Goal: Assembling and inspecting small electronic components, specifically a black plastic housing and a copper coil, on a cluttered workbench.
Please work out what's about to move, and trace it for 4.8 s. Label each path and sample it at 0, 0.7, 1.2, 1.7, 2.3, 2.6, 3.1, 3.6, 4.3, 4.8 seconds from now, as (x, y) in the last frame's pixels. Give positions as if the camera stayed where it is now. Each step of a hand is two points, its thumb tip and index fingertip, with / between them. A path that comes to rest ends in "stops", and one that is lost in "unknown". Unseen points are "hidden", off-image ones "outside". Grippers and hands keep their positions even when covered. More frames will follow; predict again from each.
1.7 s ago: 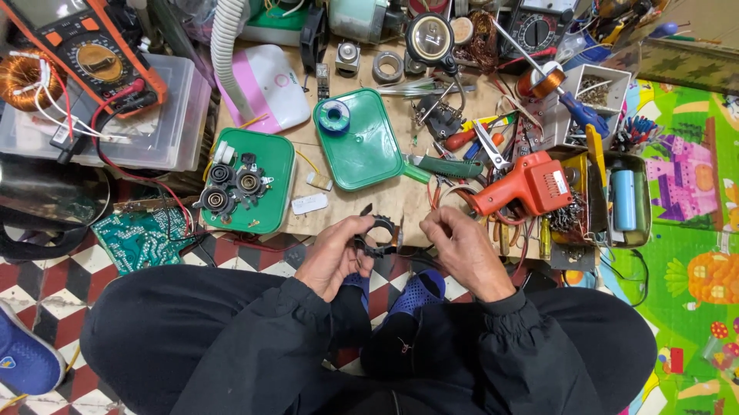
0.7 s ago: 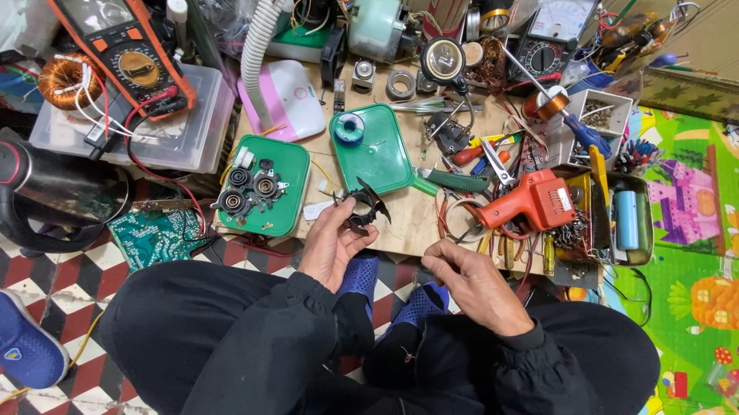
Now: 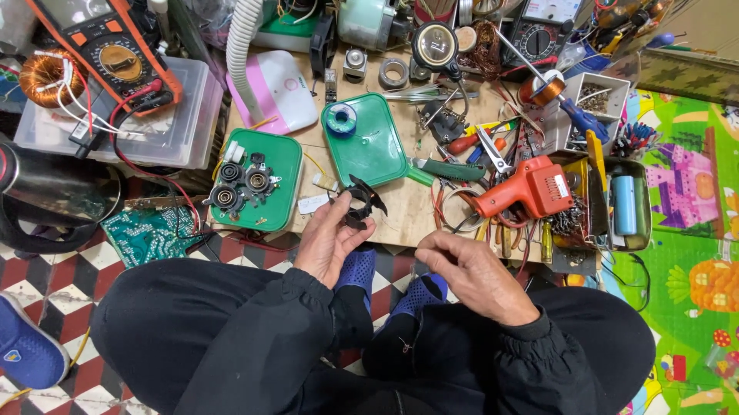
black plastic ring housing with copper winding: (359, 203) (398, 252) (383, 227) (371, 221) (395, 254) (391, 243) (373, 218) (397, 254) (372, 217) (372, 222)
left hand: (347, 195)/(347, 200) (393, 240)/(393, 233) (369, 216)/(379, 228) (360, 210)/(362, 215) (390, 235)/(391, 242) (380, 222)/(386, 243) (362, 212)/(365, 217) (389, 236)/(391, 237) (361, 210)/(369, 224) (361, 216)/(364, 215)
right hand: (424, 255)/(417, 264) (440, 197)/(438, 205) (420, 241)/(421, 248) (408, 249)/(405, 255) (427, 223)/(426, 231) (421, 235)/(421, 243) (409, 243)/(407, 253) (424, 226)/(422, 237) (405, 252)/(407, 262) (408, 254)/(408, 264)

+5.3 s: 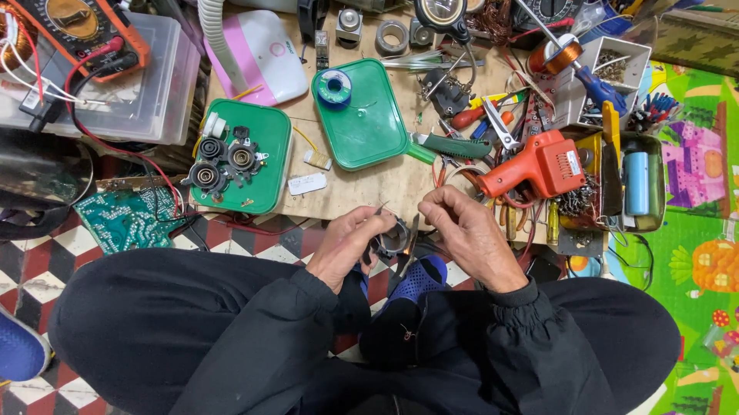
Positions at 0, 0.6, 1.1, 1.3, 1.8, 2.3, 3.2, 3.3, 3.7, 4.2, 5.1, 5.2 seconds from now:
black plastic ring housing with copper winding: (391, 236) (380, 221) (347, 185) (349, 187) (382, 222) (377, 221) (357, 201) (371, 214) (394, 244) (375, 215) (387, 221) (391, 225)
left hand: (387, 219)/(388, 217) (366, 196)/(378, 221) (327, 177)/(340, 187) (332, 179)/(340, 185) (387, 214)/(376, 204) (374, 204)/(370, 208) (351, 192)/(343, 192) (370, 203)/(359, 197) (389, 223)/(389, 223) (357, 193)/(366, 210) (379, 209)/(379, 204) (384, 212)/(383, 207)
right hand: (423, 210)/(421, 217) (428, 223)/(426, 232) (415, 235)/(420, 251) (414, 237)/(418, 254) (425, 215)/(421, 224) (438, 213)/(437, 223) (436, 222)/(429, 231) (440, 212)/(433, 219) (447, 188)/(441, 196) (425, 226)/(419, 236) (426, 209)/(420, 214) (425, 207)/(423, 210)

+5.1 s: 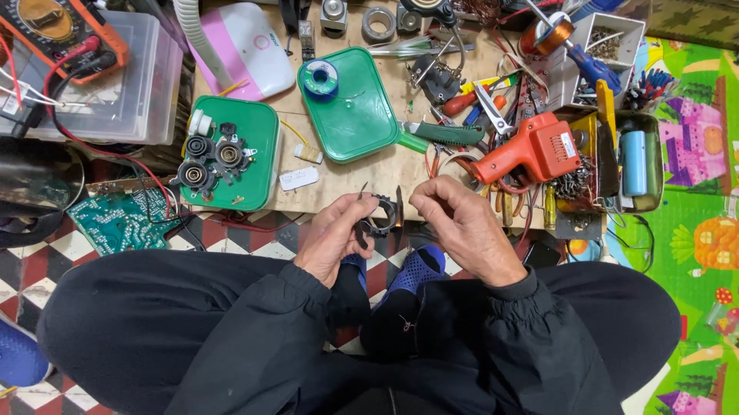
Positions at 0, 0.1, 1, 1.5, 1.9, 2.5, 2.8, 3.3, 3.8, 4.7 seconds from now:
black plastic ring housing with copper winding: (380, 214) (384, 218) (387, 224) (367, 200) (366, 196) (372, 198) (382, 210) (389, 233) (385, 228) (380, 205)
left hand: (371, 202)/(372, 197) (376, 205)/(376, 201) (377, 206)/(384, 211) (346, 189)/(359, 203) (347, 185)/(359, 198) (360, 189)/(359, 195) (375, 201)/(372, 196) (383, 217)/(386, 213) (372, 205)/(378, 224) (360, 199)/(393, 212)
right hand: (417, 201)/(412, 206) (416, 198)/(415, 201) (420, 202)/(422, 208) (409, 217)/(406, 223) (411, 218)/(405, 224) (414, 212)/(409, 214) (417, 209)/(411, 213) (422, 202)/(421, 209) (421, 205)/(421, 220) (416, 199)/(410, 204)

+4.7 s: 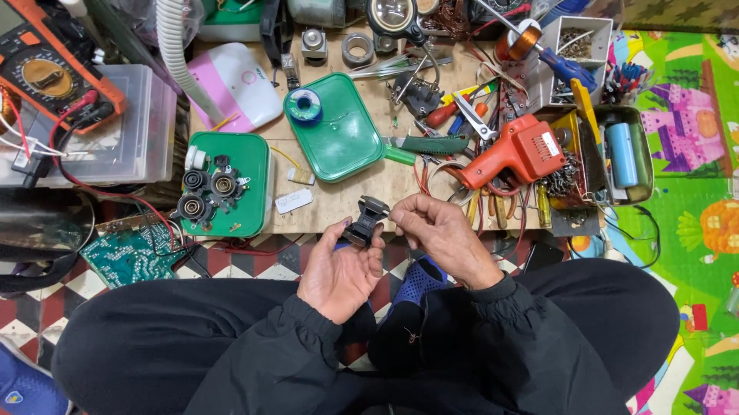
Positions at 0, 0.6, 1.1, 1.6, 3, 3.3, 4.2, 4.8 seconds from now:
left hand: (345, 218)/(380, 227) (344, 219)/(375, 228) (341, 219)/(379, 227) (340, 219)/(379, 226) (341, 216)/(365, 227) (344, 215)/(365, 226) (359, 227)/(359, 223) (370, 232)/(358, 219)

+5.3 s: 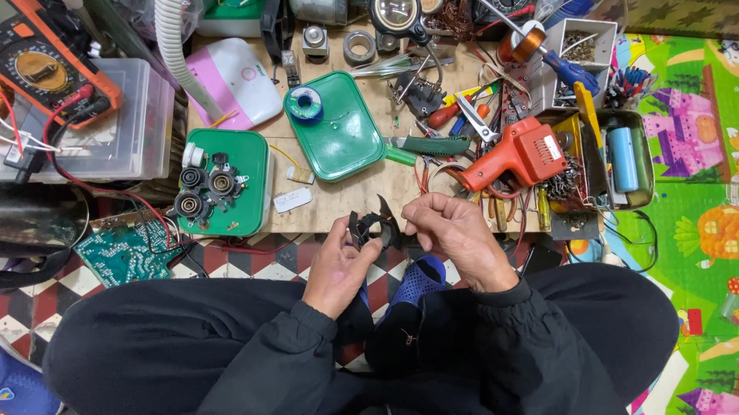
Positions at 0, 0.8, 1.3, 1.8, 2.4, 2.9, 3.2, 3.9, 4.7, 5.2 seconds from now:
black plastic ring housing with copper winding: (374, 228) (382, 257) (380, 258) (342, 205) (347, 209) (371, 234) (379, 244) (352, 213) (352, 212) (343, 208)
left hand: (384, 243)/(367, 221) (377, 260)/(380, 220) (377, 257)/(379, 223) (329, 206)/(337, 202) (335, 210)/(334, 200) (369, 234)/(360, 209) (373, 242)/(373, 222) (337, 212)/(338, 209) (344, 210)/(336, 206) (326, 208)/(333, 209)
right hand: (409, 206)/(403, 216) (414, 198)/(412, 206) (414, 195)/(411, 204) (389, 235)/(386, 243) (394, 223)/(390, 230) (399, 212)/(394, 219) (405, 205)/(404, 212) (391, 238)/(390, 248) (395, 232)/(393, 239) (398, 252)/(401, 262)

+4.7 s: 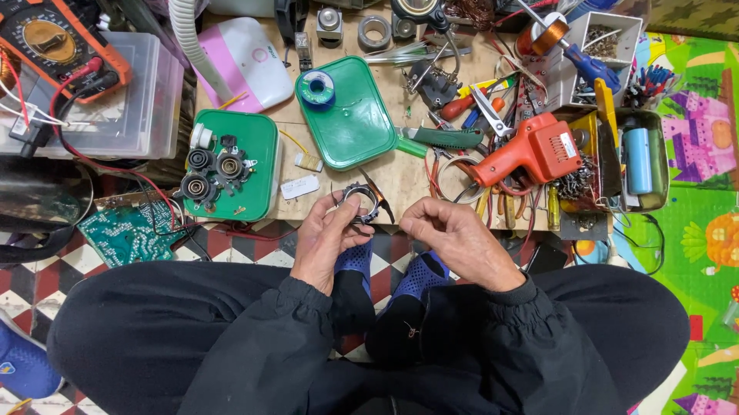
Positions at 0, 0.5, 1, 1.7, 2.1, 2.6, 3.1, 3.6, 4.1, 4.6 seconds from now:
black plastic ring housing with copper winding: (361, 203) (352, 198) (380, 225) (392, 242) (372, 211) (358, 203) (357, 201) (362, 189) (356, 182) (357, 185)
left hand: (354, 200)/(345, 196) (335, 197)/(341, 199) (383, 225)/(370, 202) (389, 238)/(391, 217) (362, 214)/(364, 204) (354, 205)/(356, 203) (360, 190)/(363, 189) (367, 182)/(361, 177) (346, 178)/(355, 166) (353, 177)/(366, 165)
right hand: (405, 224)/(403, 232) (407, 246)/(409, 256) (418, 210)/(411, 217) (423, 198)/(422, 203) (409, 223)/(406, 229) (404, 216)/(395, 224) (403, 219)/(393, 225) (400, 211)/(390, 220) (402, 227)/(391, 224) (406, 229)/(405, 201)

